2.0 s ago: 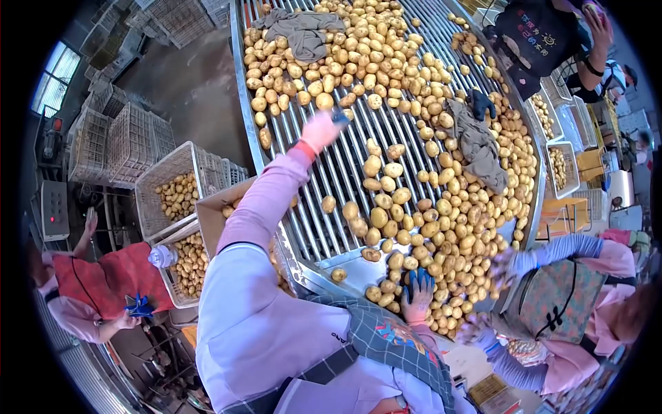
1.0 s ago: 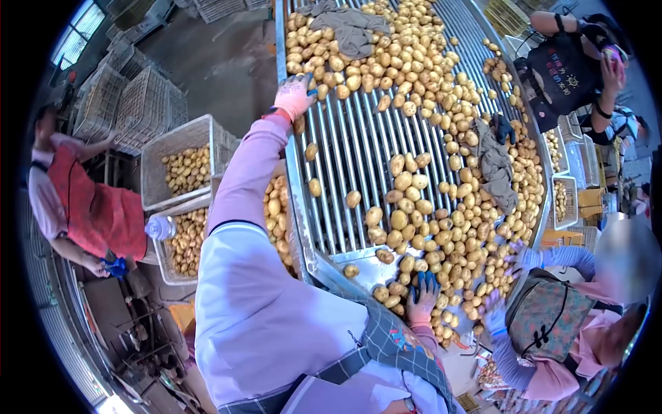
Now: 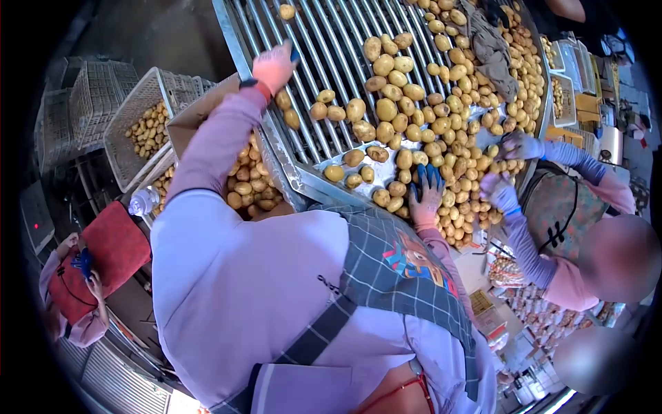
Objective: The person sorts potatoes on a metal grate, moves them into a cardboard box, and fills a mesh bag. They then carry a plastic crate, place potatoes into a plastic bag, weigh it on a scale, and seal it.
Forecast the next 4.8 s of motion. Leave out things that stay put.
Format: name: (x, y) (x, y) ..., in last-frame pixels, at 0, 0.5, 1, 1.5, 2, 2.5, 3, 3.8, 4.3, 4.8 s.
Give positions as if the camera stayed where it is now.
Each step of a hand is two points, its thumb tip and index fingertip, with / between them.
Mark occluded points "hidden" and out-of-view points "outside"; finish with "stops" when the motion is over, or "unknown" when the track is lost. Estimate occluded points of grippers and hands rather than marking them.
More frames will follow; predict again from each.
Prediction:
purple and pink drink bottle: hidden hidden hidden hidden outside hidden (78, 347) (85, 306) (85, 293) (59, 292)
left hand: (297, 57)/(287, 47) (248, 150)/(258, 131) (236, 279)/(233, 282) (312, 80)/(264, 42) outside (138, 48)/(119, 59) (85, 260)/(76, 275) (90, 296)/(86, 311) (90, 281)/(84, 294) (193, 123)/(171, 116)
right hand: (412, 187)/(420, 167) (418, 185)/(422, 173) (294, 143)/(293, 128) (440, 164)/(444, 152) (449, 230)/(455, 224) (429, 213)/(438, 200) (367, 202)/(371, 183) (344, 210)/(355, 190) (343, 209)/(352, 189) (317, 169)/(314, 153)

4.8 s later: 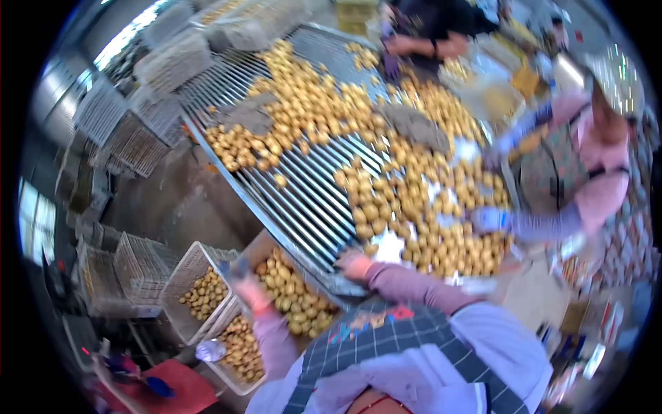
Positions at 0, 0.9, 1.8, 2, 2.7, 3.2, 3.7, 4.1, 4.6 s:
left hand: (245, 262)/(227, 260) (395, 169)/(385, 153) (367, 273)/(363, 256) (368, 275)/(365, 258) (369, 273)/(365, 256) (368, 274)/(365, 258) (370, 271)/(366, 257) (367, 262)/(363, 254) (393, 250)/(402, 242)
right hand: (342, 272)/(336, 263) (470, 288)/(475, 275) (438, 222)/(432, 218) (435, 183)/(431, 177) (408, 178)/(405, 172) (409, 185)/(408, 178) (395, 163)/(393, 160) (426, 185)/(428, 182) (419, 235)/(418, 226)

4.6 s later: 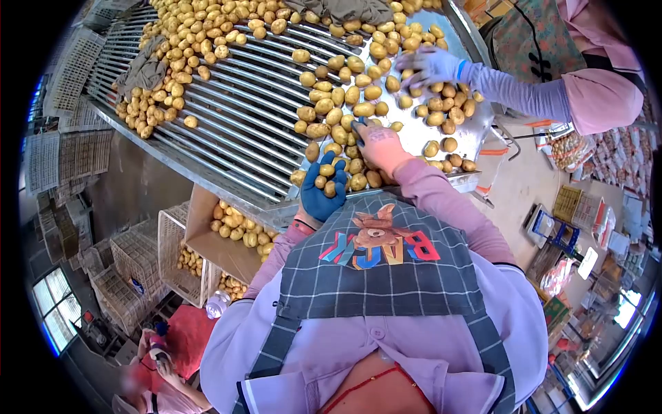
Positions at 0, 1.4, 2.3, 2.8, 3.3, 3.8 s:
handful of small potatoes: (326, 180) (350, 169) (359, 196) (355, 200) (355, 219) (354, 238)
left hand: (322, 169)/(333, 154) (348, 161)/(354, 151) (359, 185)/(368, 173) (354, 191)/(358, 178) (388, 197)/(385, 179) (329, 236)/(346, 223)
right hand: (358, 136)/(356, 124) (415, 140)/(407, 127) (378, 174)/(374, 165) (388, 200)/(379, 194) (378, 195)/(371, 176) (407, 166)/(401, 154)

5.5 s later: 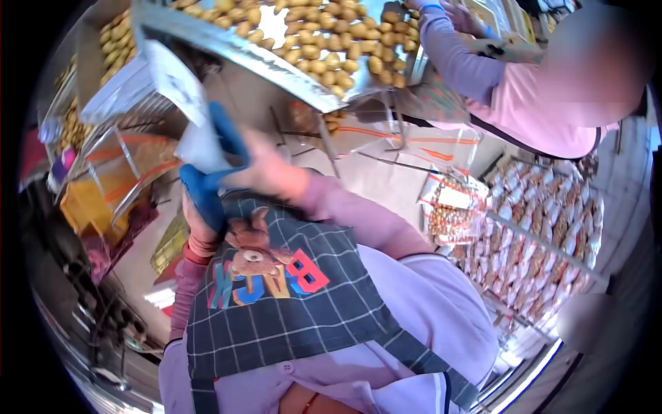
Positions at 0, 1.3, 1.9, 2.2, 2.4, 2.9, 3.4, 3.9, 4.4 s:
white printed paper label: (184, 101) (298, 127) hidden hidden hidden hidden hidden hidden hidden
left hand: (206, 178)/(211, 154) (250, 213)/(261, 210) (232, 190)/(244, 184) (170, 134)/(184, 128) (162, 39)/(162, 32) (256, 31)/(264, 16) (219, 6)/outside outside outside
right hand: (220, 193)/(214, 134) (307, 143)/(310, 144) (331, 147)/(331, 150) (349, 127)/(352, 117) (304, 51)/(313, 35) (316, 24)/(322, 15) (291, 6)/outside outside (289, 44)/(294, 31)

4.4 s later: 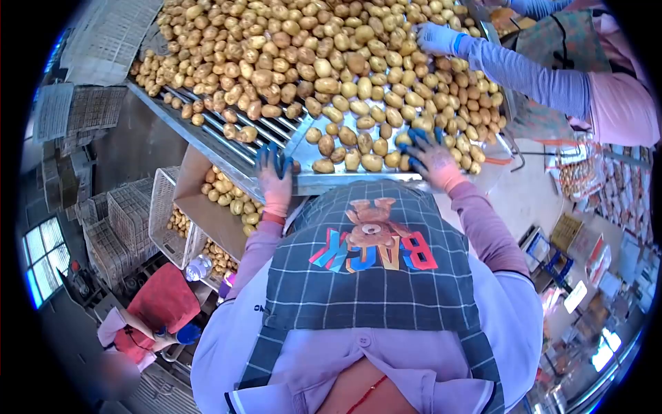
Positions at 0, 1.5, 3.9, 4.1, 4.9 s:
left hand: (291, 163)/(275, 146) (250, 153)/(252, 142) (225, 281)/(233, 277) (219, 189)/(203, 193) (341, 158)/(333, 137)
right hand: (412, 163)/(406, 146) (397, 126)/(393, 111) (330, 167)/(316, 157) (451, 144)/(437, 130) (407, 140)/(404, 130)

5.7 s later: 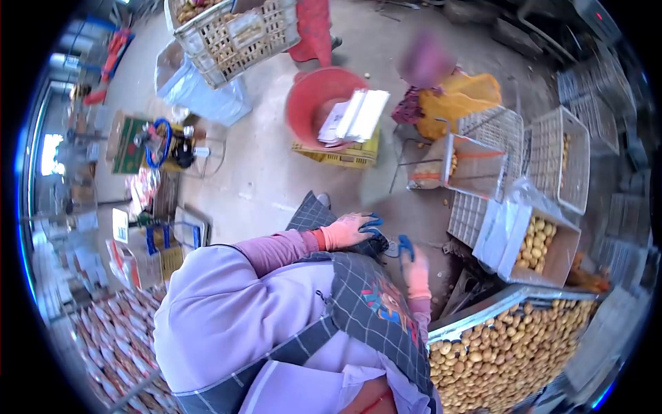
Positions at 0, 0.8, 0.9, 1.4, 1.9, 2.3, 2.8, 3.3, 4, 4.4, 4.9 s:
yellow mesh bag: (458, 101) (458, 101) (458, 101) (458, 101) (458, 101) (458, 101) (458, 101) (458, 101) (474, 89) (468, 96) (468, 108)
left hand: (371, 236)/(378, 220) (222, 246)/(226, 247) (218, 239)/(222, 240) (205, 194)/(210, 195) (206, 71)/(209, 70) outside outside (461, 2)/(463, 8) (502, 61)/(510, 69) (506, 73)/(510, 81) (503, 77)/(505, 82)
right hand: (401, 250)/(406, 242) (242, 180)/(247, 174) (233, 183)/(240, 179) (204, 148)/(209, 146) outside (348, 61)/(348, 68) (365, 24)/(364, 32) (482, 51)/(485, 61) (503, 94)/(515, 104) (501, 106)/(507, 114) (507, 126)/(504, 129)

